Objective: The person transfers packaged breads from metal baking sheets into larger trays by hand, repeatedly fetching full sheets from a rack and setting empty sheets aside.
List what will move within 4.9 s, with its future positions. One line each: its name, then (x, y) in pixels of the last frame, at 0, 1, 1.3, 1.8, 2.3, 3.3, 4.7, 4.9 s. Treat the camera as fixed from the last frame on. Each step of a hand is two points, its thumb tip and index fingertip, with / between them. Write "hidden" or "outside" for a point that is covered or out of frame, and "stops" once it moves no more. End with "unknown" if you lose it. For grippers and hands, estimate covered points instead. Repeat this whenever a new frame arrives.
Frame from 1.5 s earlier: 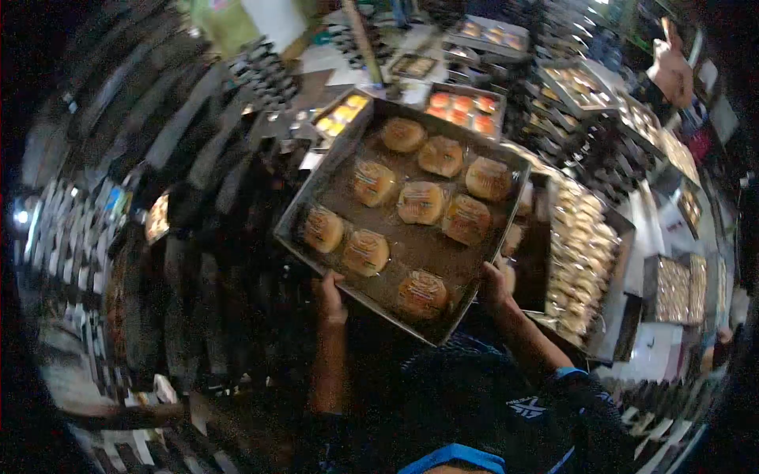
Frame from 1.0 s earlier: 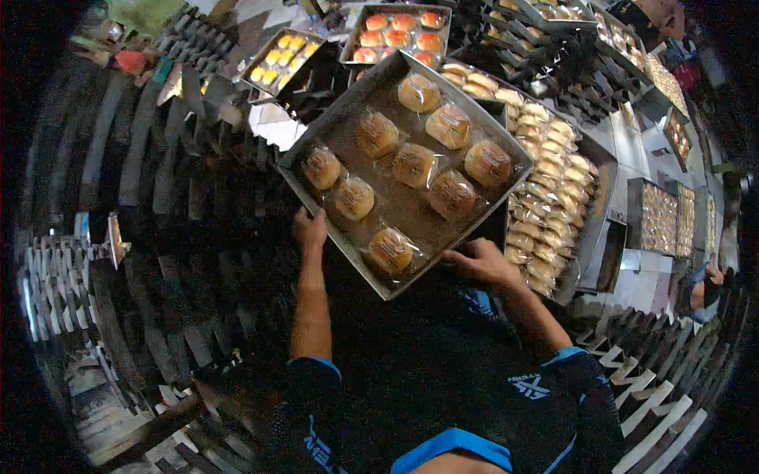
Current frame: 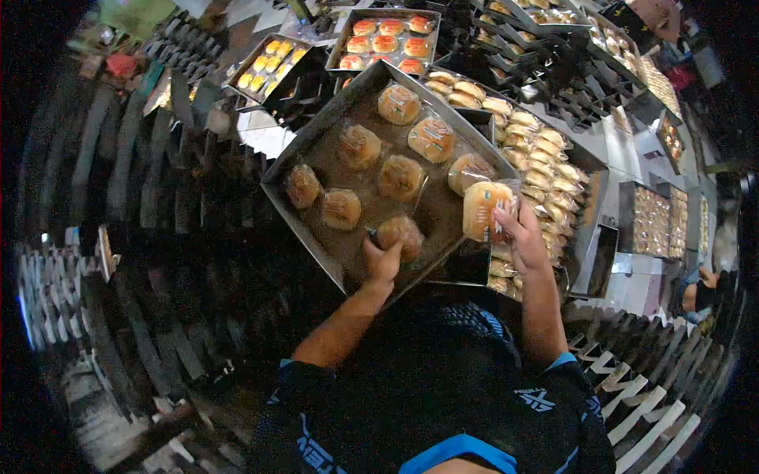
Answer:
wrapped bun: (487, 210) (596, 160) (586, 161) (575, 152) hidden hidden hidden hidden
wrapped bun: (400, 237) (586, 158) (579, 168) hidden hidden hidden hidden hidden
wrapped bun: (471, 174) (471, 174) (471, 174) (471, 174) (471, 174) (564, 302) (545, 304) (545, 304)
wrapped bun: (401, 178) (401, 178) (401, 178) (401, 178) (405, 169) (437, 249) (559, 291) (561, 290)
left hand: (408, 231)/(374, 227) (594, 152)/(587, 146) (586, 156)/(575, 151) (602, 188)/(597, 158) (417, 187)/(400, 153) (449, 272)/(432, 234) (383, 226)/(359, 210) (347, 200)/(322, 184)
right hand: (497, 211)/(501, 187) (601, 162)/(597, 155) (592, 143)/(576, 145) (589, 161)/(570, 155) (528, 169)/(532, 144) (567, 316)/(564, 281) (551, 270)/(556, 248) (444, 233)/(434, 203)

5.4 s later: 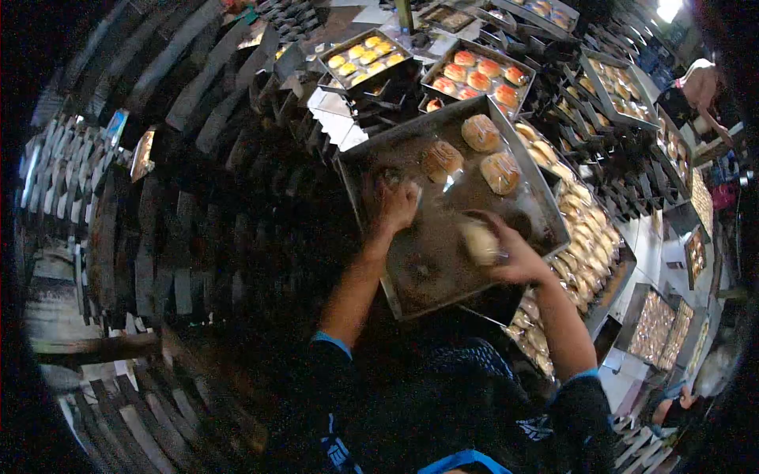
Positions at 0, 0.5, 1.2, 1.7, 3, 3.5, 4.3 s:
wrapped bun: (480, 243) (587, 342) hidden hidden hidden hidden hidden
wrapped bun: (397, 190) (480, 273) (588, 342) (569, 329) hidden hidden hidden
wrapped bun: (500, 173) (500, 173) (500, 173) (500, 173) (635, 276) (571, 313) (584, 307)
wrapped bun: (442, 161) (442, 161) (442, 161) (442, 161) (444, 231) (564, 314) (585, 320)
left hand: (408, 188)/(396, 176) (487, 273)/(473, 253) (581, 350)/(580, 335) (566, 329)/(571, 317) (440, 225)/(446, 216) (569, 318)/(565, 295) (582, 335)/(584, 319)
right hand: (483, 267)/(478, 212) (586, 351)/(591, 325) (588, 357)/(600, 324) (568, 327)/(572, 311) (646, 291)/(643, 269) (573, 322)/(578, 303) (592, 316)/(591, 299)

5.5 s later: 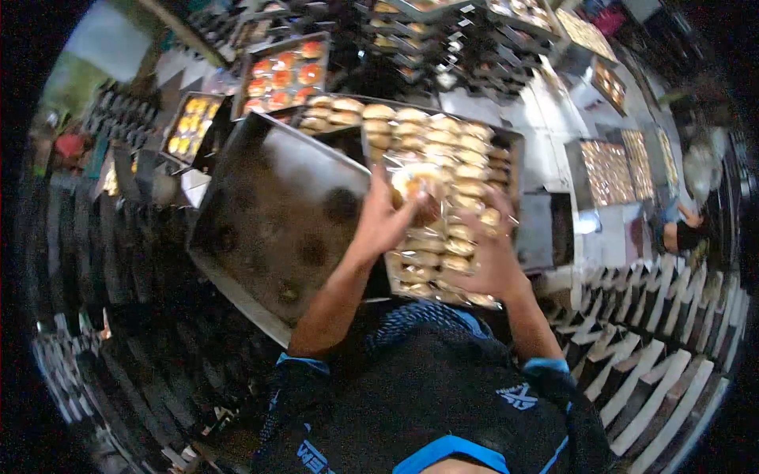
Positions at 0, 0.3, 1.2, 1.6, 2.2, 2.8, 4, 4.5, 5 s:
square metal baking sheet: (282, 225) (282, 225) (278, 224) (332, 205) (585, 237) (552, 235) stops
metal baking sheet with nine wrapped buns: (346, 264) (346, 264) (346, 264) (346, 264) (346, 264) (346, 264) (302, 225) (305, 225) (297, 294)
wrapped bun: (417, 190) (515, 183) (495, 208) hidden hidden hidden hidden hidden hidden
left hand: (413, 189)/(392, 154) (501, 229)/(485, 201) (260, 323)/(260, 313) (346, 338)/(344, 328) (517, 338)/(514, 307) (520, 283)/(504, 271) (241, 271)/(248, 274) (254, 275)/(255, 281) (303, 370)/(303, 367)
right hand: (464, 252)/(472, 202) (525, 195)/(513, 167) (487, 223)/(502, 195) (451, 305)/(454, 280) (592, 284)/(585, 280) (539, 255)/(532, 272) (379, 267)/(390, 246) (389, 254)/(393, 233) (392, 246)/(397, 226)

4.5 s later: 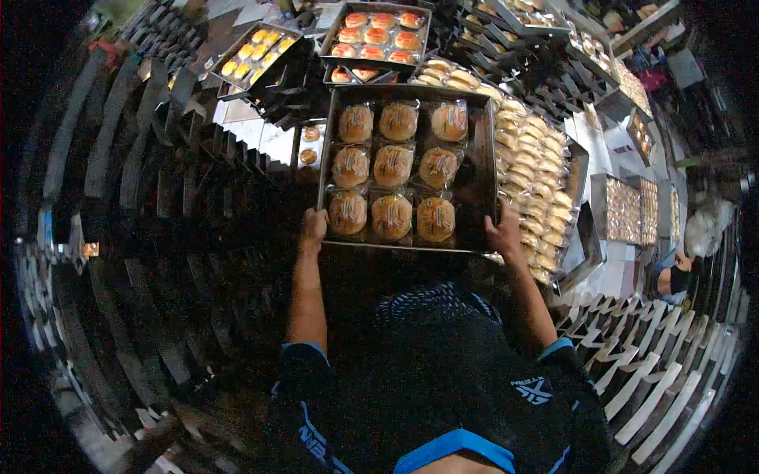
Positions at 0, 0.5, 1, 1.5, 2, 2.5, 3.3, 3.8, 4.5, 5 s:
metal baking sheet with nine wrapped buns: (407, 168) (402, 228) (404, 422) outside outside outside hidden hidden hidden hidden
deep metal baking sheet: (590, 51) (590, 51) (590, 51) (590, 51) (590, 51) (590, 51) (590, 51) (590, 51) (590, 51) (591, 71)
left hand: (324, 210)/(321, 216) (366, 323)/(363, 321) (472, 453)/(461, 454) outside outside (470, 468)/(460, 467) (468, 281)/(470, 260) (462, 240)/(464, 226) (469, 214)/(450, 227) (469, 191)/(451, 206)
right hand: (490, 214)/(496, 197) (513, 202)/(517, 187) (440, 333)/(426, 322) outside outside/(380, 468) (456, 367)/(448, 363) (664, 210)/(666, 205) (580, 285)/(579, 288) (581, 63)/(586, 55) (606, 91)/(604, 96)

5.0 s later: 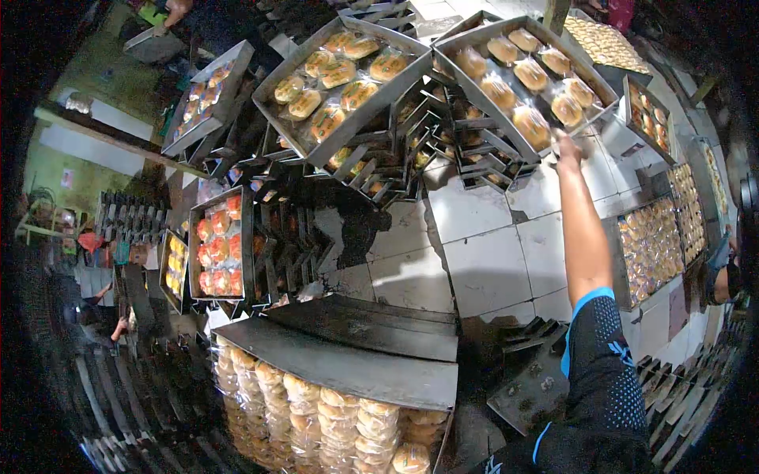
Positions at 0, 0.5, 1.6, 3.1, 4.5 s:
deep metal baking sheet: (528, 85) (574, 280) outside (249, 443) (249, 443)
left hand: (303, 447)/(308, 445) (298, 463)/(300, 455) outside outside (238, 464)/(229, 457)
right hand: (560, 125)/(562, 132) (592, 361)/(589, 359) outside outside outside/(341, 470)

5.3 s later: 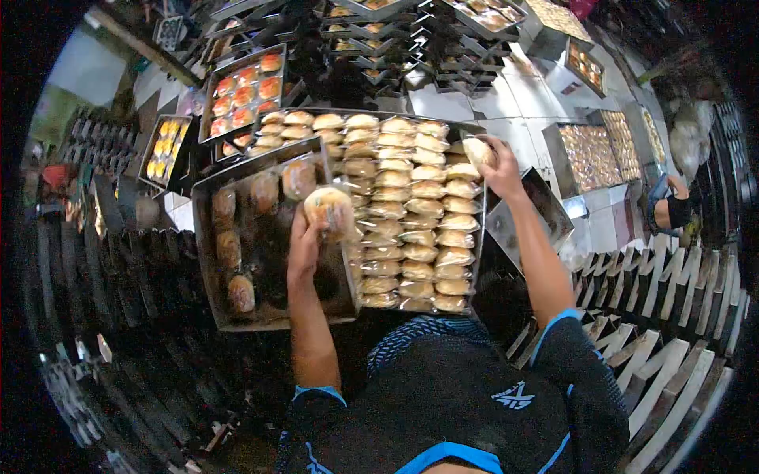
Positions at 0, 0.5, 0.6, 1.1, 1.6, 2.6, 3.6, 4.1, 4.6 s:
wrapped bun: (478, 153) (486, 139) (492, 135) hidden hidden hidden hidden hidden hidden
wrapped bun: (328, 212) (466, 140) (461, 146) (463, 148) hidden hidden hidden hidden hidden
wrapped bun: (299, 179) (299, 179) (299, 179) (299, 179) (289, 187) (465, 130) hidden hidden hidden
wrapped bun: (241, 293) (241, 293) (241, 293) (241, 293) (241, 293) (241, 293) (241, 293) (240, 289) (262, 284)
left hand: (325, 215)/(321, 194) (468, 128)/(455, 124) (466, 137)/(456, 140) (404, 163)/(397, 145) (300, 186)/(290, 180) (458, 149)/(456, 142) (237, 293)/(219, 293) (242, 287)/(214, 277) (280, 298)/(255, 268)
right hand: (473, 159)/(480, 133) (495, 158)/(502, 128) (492, 159)/(494, 125) (471, 156)/(466, 134) (470, 223)/(473, 196) (473, 136)/(467, 121) (448, 181)/(461, 150) (351, 206)/(369, 176) (259, 219)/(255, 187)

